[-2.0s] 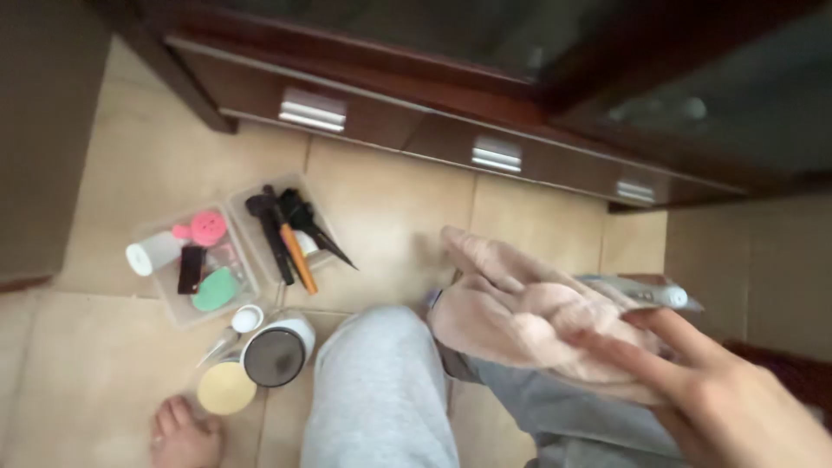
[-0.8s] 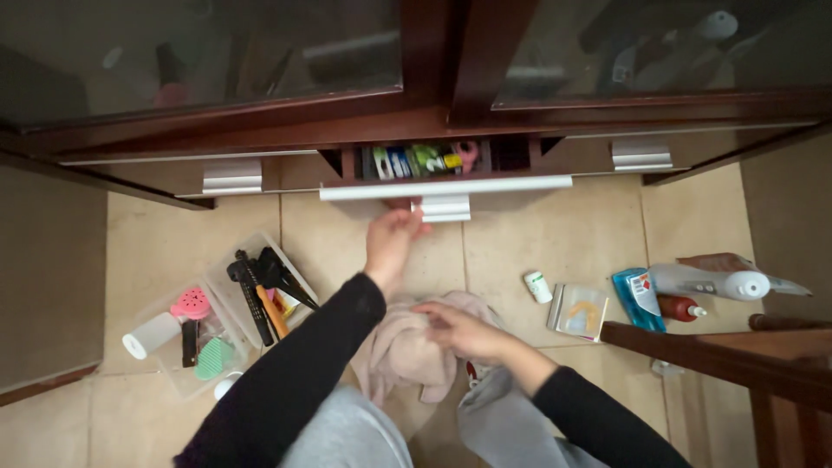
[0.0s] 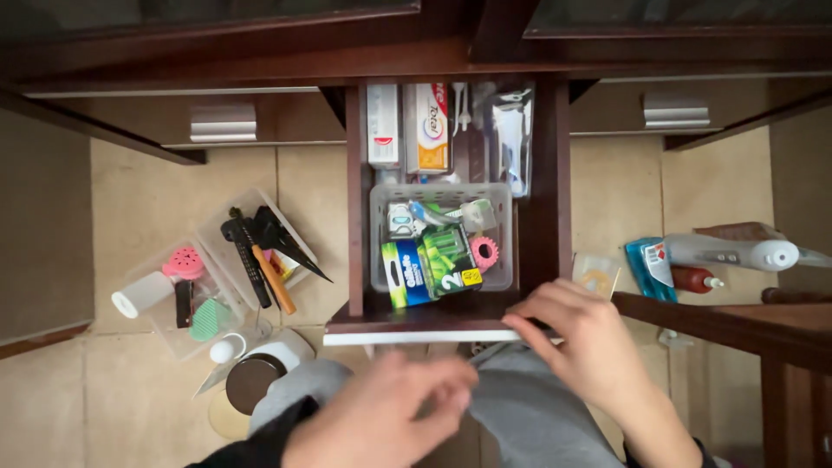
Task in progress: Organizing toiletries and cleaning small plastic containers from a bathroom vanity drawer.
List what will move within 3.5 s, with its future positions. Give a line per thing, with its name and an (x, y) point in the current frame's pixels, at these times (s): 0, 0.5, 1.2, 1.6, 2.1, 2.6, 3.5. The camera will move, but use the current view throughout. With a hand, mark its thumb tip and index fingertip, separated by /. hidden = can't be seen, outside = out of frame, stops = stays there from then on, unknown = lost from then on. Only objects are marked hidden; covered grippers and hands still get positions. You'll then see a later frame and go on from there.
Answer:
wooden drawer with blue packet and cloth: (676, 107) (676, 107) (676, 107) (676, 107) (676, 107) (662, 88) (638, 147)
plastic basket with Gillette razor pack: (441, 241) (439, 256) (449, 239) (452, 176) (446, 249) (415, 287) (415, 287)
left hand: (462, 404)/(467, 389) (404, 212)/(408, 199) (404, 194)/(429, 177) (386, 120)/(384, 106) (403, 212)/(429, 190) (403, 208)/(417, 191) (526, 251)/(543, 204)
right hand: (513, 322)/(519, 311) (492, 319)/(501, 315) (526, 294)/(519, 293) (624, 298)/(599, 294) (641, 290)/(610, 287) (624, 139)/(649, 96) (607, 227)/(614, 227)

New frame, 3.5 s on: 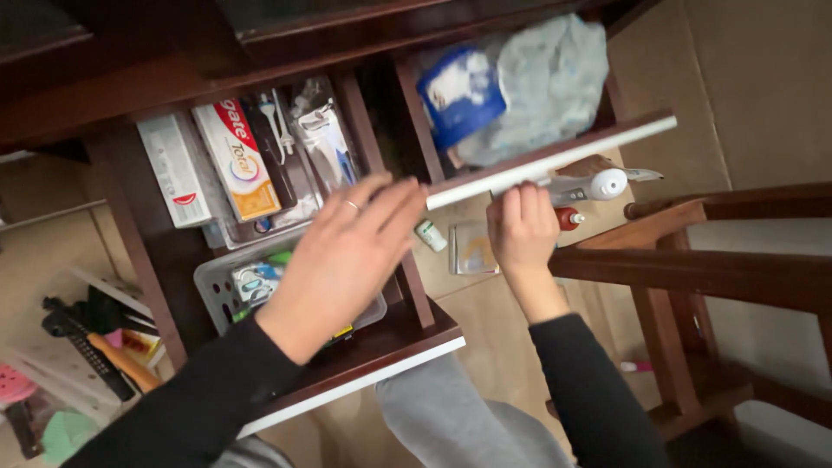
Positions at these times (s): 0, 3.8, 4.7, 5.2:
white Estrella cotton pack: hidden outside (66, 387) (394, 189)
left hand: (410, 245)/(418, 191) outside outside outside
right hand: (503, 197)/(508, 196) (336, 309)/(270, 294) outside (505, 325)/(505, 309)

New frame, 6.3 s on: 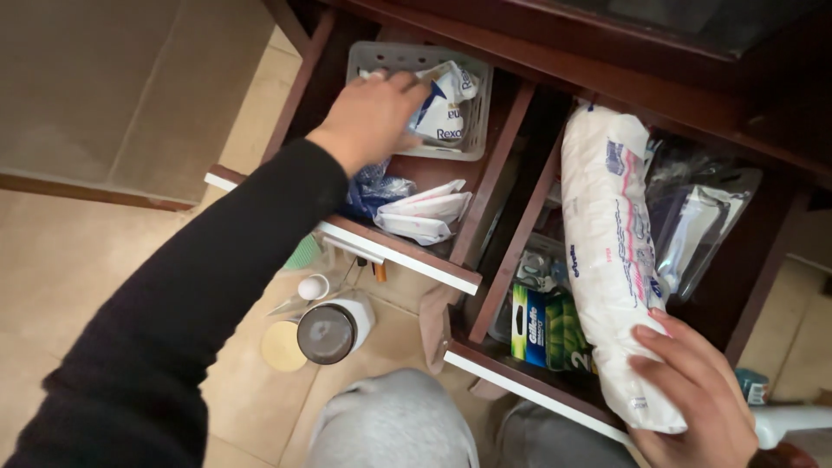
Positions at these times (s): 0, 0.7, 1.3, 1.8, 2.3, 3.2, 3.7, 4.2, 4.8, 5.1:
white Estrella cotton pack: (620, 260) (608, 256) (607, 256) (606, 259) (620, 266) (498, 229) (400, 200) (422, 154) (447, 154) (427, 163)
plastic basket with Rexona soaps: (420, 101) (420, 101) (414, 91) (406, 90) (406, 90) (396, 79) (337, 104) stops
left hand: (421, 136)/(428, 80) (408, 136)/(434, 65) (395, 70)/(406, 45) (419, 122)/(444, 117) (429, 120)/(424, 111) (380, 121)/(384, 124) (373, 166)/(390, 117) (428, 143)/(449, 65) (457, 132)/(487, 90) (445, 136)/(464, 75)
right hand: (626, 393)/(641, 356) (629, 398)/(624, 350) (625, 396)/(627, 351) (622, 384)/(630, 347) (645, 412)/(646, 368) unknown

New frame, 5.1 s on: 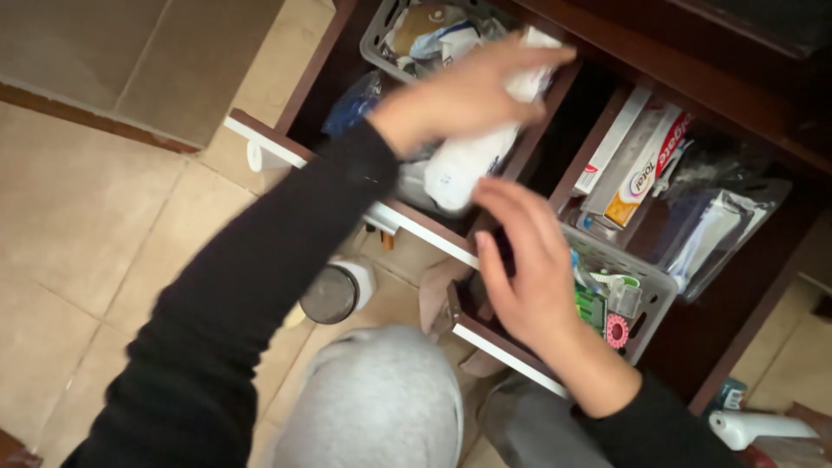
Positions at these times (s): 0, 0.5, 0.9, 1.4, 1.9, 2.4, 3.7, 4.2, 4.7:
white Estrella cotton pack: (487, 127) (474, 109) (484, 97) (494, 104) (488, 104) (485, 107) (504, 97) (469, 123) (407, 141)
plastic basket with Rexona soaps: (429, 39) (429, 39) (429, 39) (429, 39) (429, 39) (429, 39) (414, 43) (348, 80) (96, 201)
blue plastic bag of cotton rounds: (354, 107) (362, 171) (375, 131) (344, 115) stops
bunch of white and pink sanitary pads: (413, 185) (413, 185) (413, 185) (413, 185) (419, 203) (411, 202) (360, 207) stops
left hand: (521, 99)/(558, 35) (395, 119)/(399, 109) (337, 135)/(362, 103) (369, 101)/(359, 51) (424, 199)/(437, 169) (434, 206)/(459, 158) (419, 89)/(418, 87) (323, 139)/(331, 129) (88, 285)/(114, 271)
right hand: (480, 236)/(477, 202) (462, 205)/(394, 145) (464, 209)/(434, 169) (467, 204)/(447, 162) (478, 191)/(453, 149) (469, 197)/(447, 157) (444, 216)/(462, 159) (459, 165)/(485, 147) (380, 206)/(403, 183)

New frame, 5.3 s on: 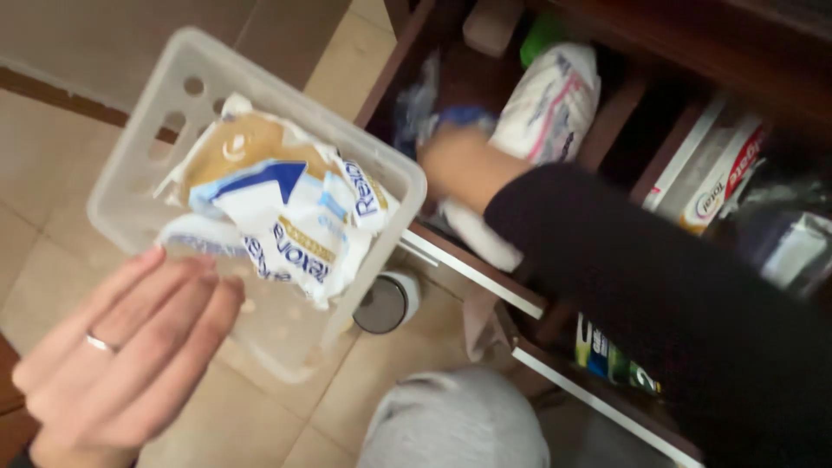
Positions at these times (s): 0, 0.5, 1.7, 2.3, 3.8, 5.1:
white Estrella cotton pack: (533, 137) (533, 137) (533, 137) (533, 137) (549, 211) hidden
plastic basket with Rexona soaps: (260, 202) (274, 187) (352, 211) (397, 195) (446, 197) (446, 197)
blue plastic bag of cotton rounds: (435, 120) (448, 114) (669, 90) (644, 117) hidden (596, 215)
bunch of white and pink sanitary pads: (462, 221) (442, 188) (538, 206) (489, 250) hidden (490, 372)
left hand: (214, 289)/(226, 271) (232, 252)/(240, 249) (280, 187)/(298, 184) (336, 174)/(332, 164) (493, 230)/(557, 186) (482, 346)/(455, 309)
right hand: (435, 201)/(449, 143) (462, 188)/(445, 144) (568, 149)/(612, 150) (541, 163)/(582, 139) unknown

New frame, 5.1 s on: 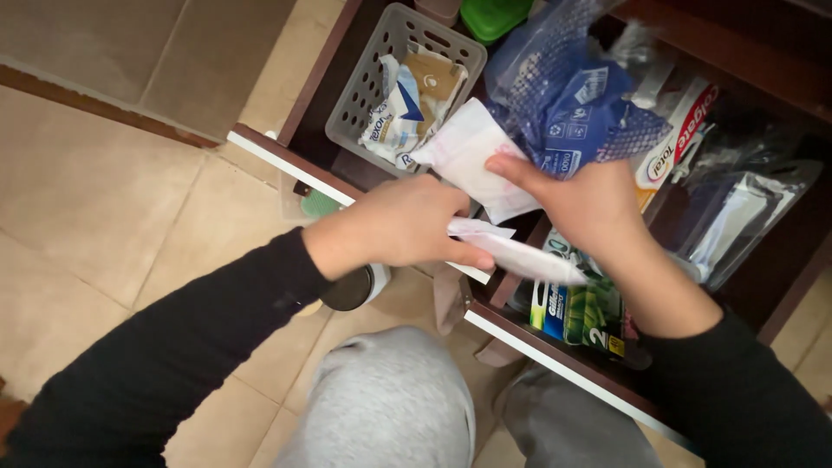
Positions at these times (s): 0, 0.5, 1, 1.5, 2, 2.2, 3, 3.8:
blue plastic bag of cotton rounds: (572, 104) (545, 113) (611, 114) (634, 159) stops
bunch of white and pink sanitary pads: (487, 195) (464, 191) (500, 199) (480, 200) (450, 176) (439, 131) (450, 179) (387, 177)
left hand: (483, 258)/(451, 233) (399, 182)/(405, 177) (450, 209)/(471, 146) (447, 204)/(441, 180) (405, 173)/(413, 124) (379, 85)/(411, 44) (430, 207)/(463, 146) (367, 172)/(386, 161)
right hand: (499, 161)/(528, 123) (481, 188)/(505, 141) (570, 127)/(584, 106) (508, 228)/(573, 110) (503, 210)/(507, 174) (500, 210)/(491, 173) (493, 195)/(494, 160) (491, 203)/(467, 176)

